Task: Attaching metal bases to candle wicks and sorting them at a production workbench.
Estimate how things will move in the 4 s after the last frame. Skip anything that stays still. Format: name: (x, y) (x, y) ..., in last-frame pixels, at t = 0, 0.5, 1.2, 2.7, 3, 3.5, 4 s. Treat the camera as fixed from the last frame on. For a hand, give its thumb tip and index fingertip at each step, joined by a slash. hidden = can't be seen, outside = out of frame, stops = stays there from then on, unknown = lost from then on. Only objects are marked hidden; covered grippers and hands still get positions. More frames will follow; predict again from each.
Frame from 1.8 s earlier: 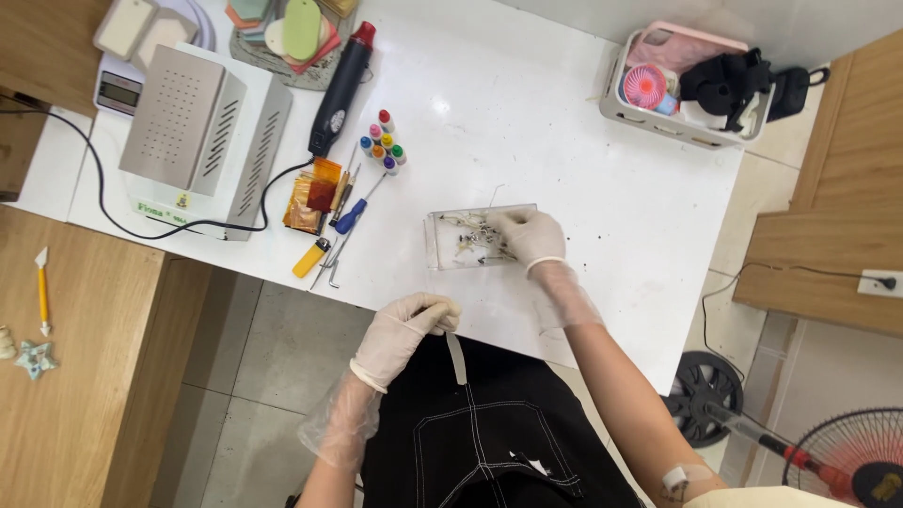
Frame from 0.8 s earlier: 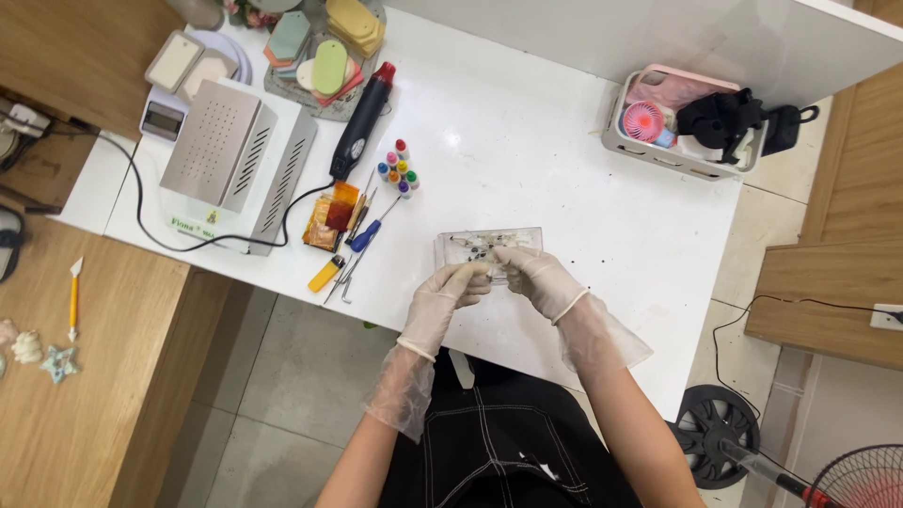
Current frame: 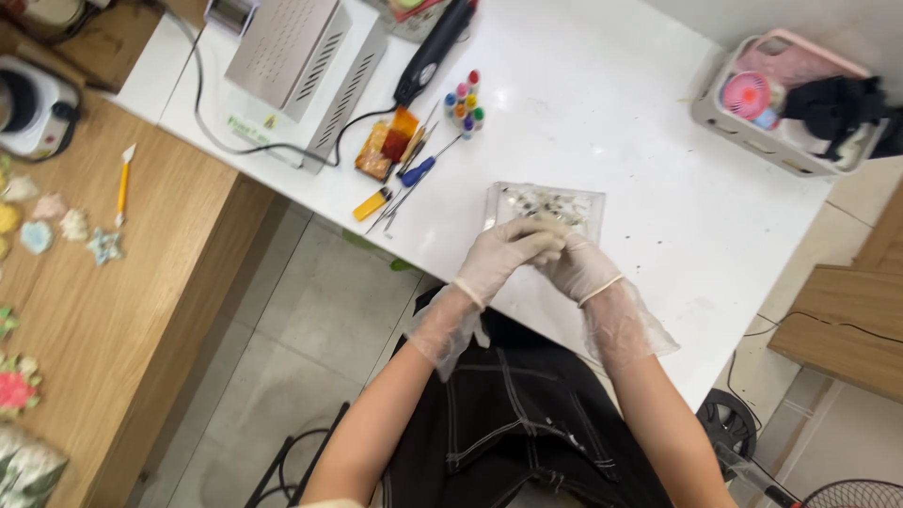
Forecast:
bunch of white candle wicks with metal bases: (547, 243) (539, 293) (495, 257) (487, 209) (487, 209) (493, 211) (545, 220)
left hand: (549, 238)/(557, 232) (534, 293)/(549, 295) (497, 261)/(509, 258) (498, 224)/(508, 223) (493, 219)/(504, 217) (498, 215)/(510, 216) (549, 238)/(553, 229)
right hand: (542, 219)/(531, 220) (568, 199)/(565, 209) (528, 207)/(538, 208) (554, 209)/(556, 200) (577, 198)/(572, 196) (579, 208)/(568, 207) (565, 216)/(553, 216)

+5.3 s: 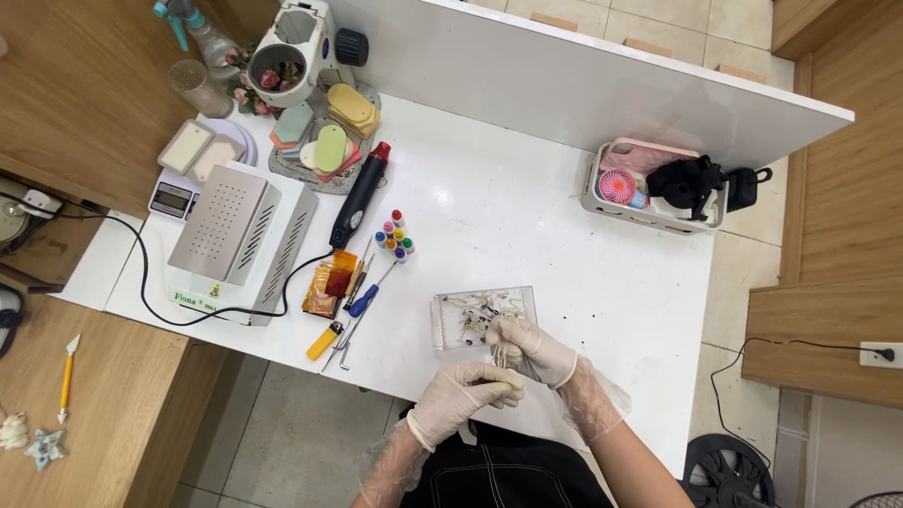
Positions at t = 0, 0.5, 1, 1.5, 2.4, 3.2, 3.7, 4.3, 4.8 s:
bunch of white candle wicks with metal bases: (501, 361) (493, 360) (481, 366) (406, 333) (446, 322) (483, 328) (494, 327) (484, 353) (491, 355)
left hand: (506, 386)/(516, 384) (493, 394)/(503, 394) (483, 391)/(493, 391) (412, 354)/(418, 346) (438, 313)/(464, 318) (467, 318)/(491, 325) (488, 332)/(497, 334) (487, 376)/(495, 364) (504, 382)/(509, 378)
right hand: (500, 322)/(491, 344) (499, 315)/(490, 335) (492, 308)/(483, 323) (499, 328)/(490, 313) (500, 330)/(497, 316) (501, 342)/(507, 332) (494, 338)/(501, 312) (528, 295)/(512, 294) (493, 327)/(449, 357)

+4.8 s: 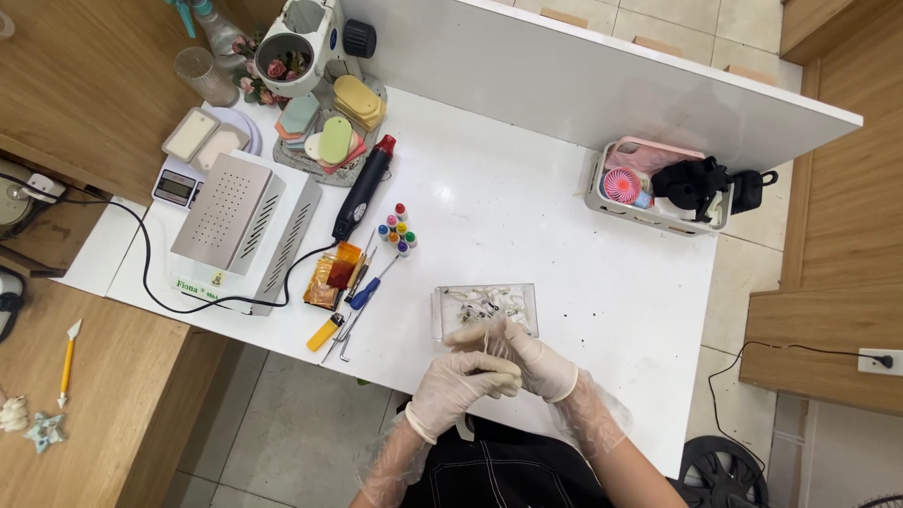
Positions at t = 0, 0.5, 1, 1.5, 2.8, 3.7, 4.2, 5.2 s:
bunch of white candle wicks with metal bases: (495, 349) (483, 359) (464, 365) (457, 378) (407, 323) (427, 317) (410, 321) (411, 336)
left hand: (507, 376)/(513, 372) (486, 376)/(492, 375) (473, 392)/(478, 390) (466, 407)/(474, 403) (413, 343)/(420, 333) (427, 334)/(436, 327) (414, 334)/(424, 329) (422, 344)/(430, 337)
right hand: (498, 321)/(453, 349) (474, 328)/(453, 344) (457, 329)/(451, 351) (466, 313)/(453, 339) (494, 306)/(500, 304) (511, 306)/(517, 304) (504, 304)/(508, 299) (525, 293)/(524, 292)

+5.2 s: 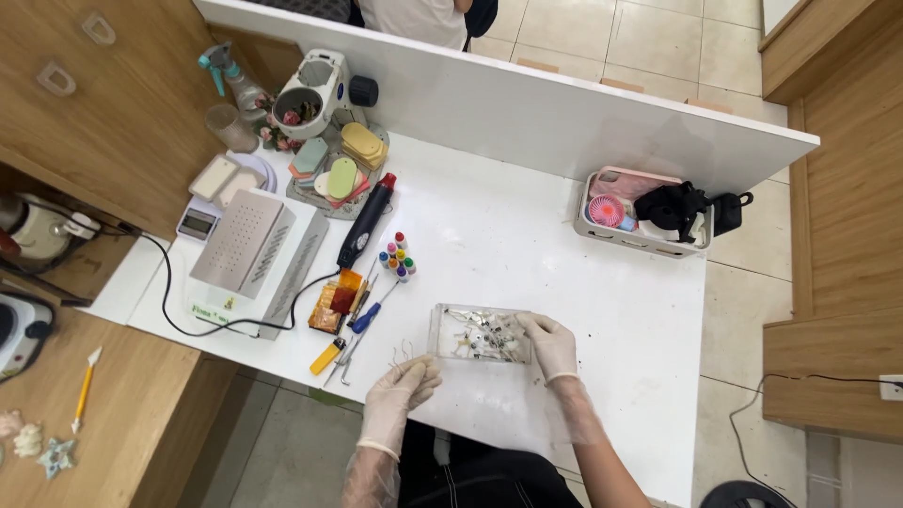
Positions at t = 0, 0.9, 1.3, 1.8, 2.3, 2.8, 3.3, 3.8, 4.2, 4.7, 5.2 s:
bunch of white candle wicks with metal bases: (409, 357) (468, 311) (465, 307) (474, 310) (487, 329) (485, 328) (478, 340) (438, 329) (441, 330) (448, 318) (460, 324)
left hand: (420, 364)/(428, 360) (491, 330)/(495, 323) (473, 314)/(472, 306) (476, 321)/(477, 315) (486, 340)/(489, 335) (466, 321)/(495, 325) (474, 352)/(486, 340) (428, 344)/(443, 335) (429, 335)/(451, 337) (478, 338)/(473, 318) (478, 340)/(482, 335)
right hand: (521, 318)/(521, 318) (520, 308)/(516, 312) (519, 316)/(516, 320) (516, 322)/(539, 306) (496, 328)/(494, 328) (523, 316)/(512, 319) (500, 322)/(487, 334) (481, 335)/(483, 324) (497, 323)/(502, 319) (516, 327)/(508, 328) (521, 329)/(510, 329)

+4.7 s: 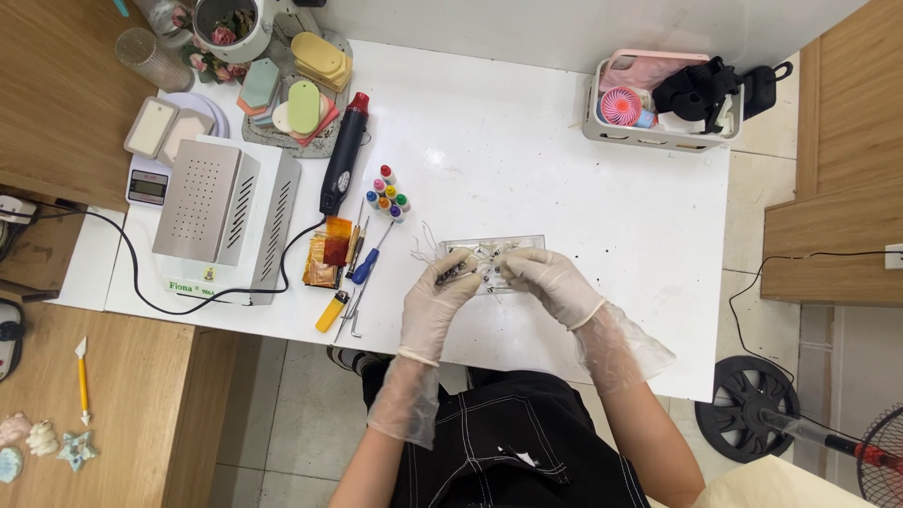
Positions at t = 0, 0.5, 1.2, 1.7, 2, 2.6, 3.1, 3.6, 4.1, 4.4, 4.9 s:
bunch of white candle wicks with metal bases: (439, 261) (453, 266) (472, 274) (470, 264) (471, 263) (484, 282) (439, 272) (425, 276) (426, 271) (426, 274) (460, 284)
left hand: (475, 279)/(466, 257) (476, 281)/(479, 273) (468, 278)/(487, 270) (440, 269)/(487, 266) (453, 276)/(486, 268) (488, 301)/(497, 291) (446, 289)/(455, 273) (433, 286)/(448, 275) (429, 279)/(445, 273) (422, 275)/(443, 274) (476, 303)/(481, 289)
right hand: (514, 259)/(505, 261) (521, 262)/(508, 262) (533, 230)/(529, 229) (515, 229)/(503, 228) (518, 228)/(505, 226) (488, 244)/(483, 247) (514, 241)/(516, 237) (483, 277)/(504, 276) (499, 277)/(513, 273) (504, 277)/(509, 274) (490, 296)/(485, 284)

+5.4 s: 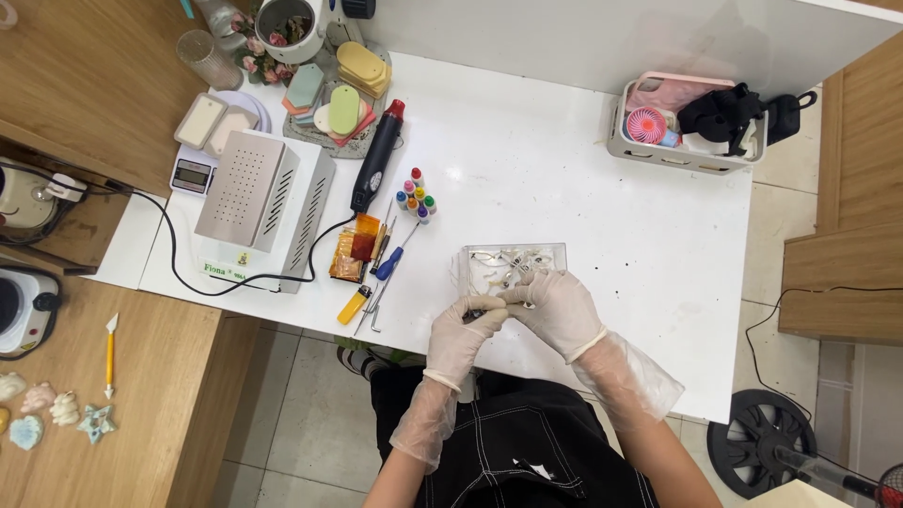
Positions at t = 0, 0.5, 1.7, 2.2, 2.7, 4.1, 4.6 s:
bunch of white candle wicks with metal bases: (471, 298) (444, 327) (446, 292) (486, 303) (458, 326) (488, 283) (484, 284)
left hand: (504, 315)/(500, 308) (456, 346)/(460, 340) (439, 281)/(460, 288) (493, 316)/(495, 305) (478, 344)/(481, 333) (510, 287)/(507, 284) (509, 287)/(504, 283)
right hand: (504, 314)/(503, 300) (490, 300)/(490, 295) (511, 284)/(505, 278) (510, 312)/(503, 304) (519, 284)/(516, 276) stops

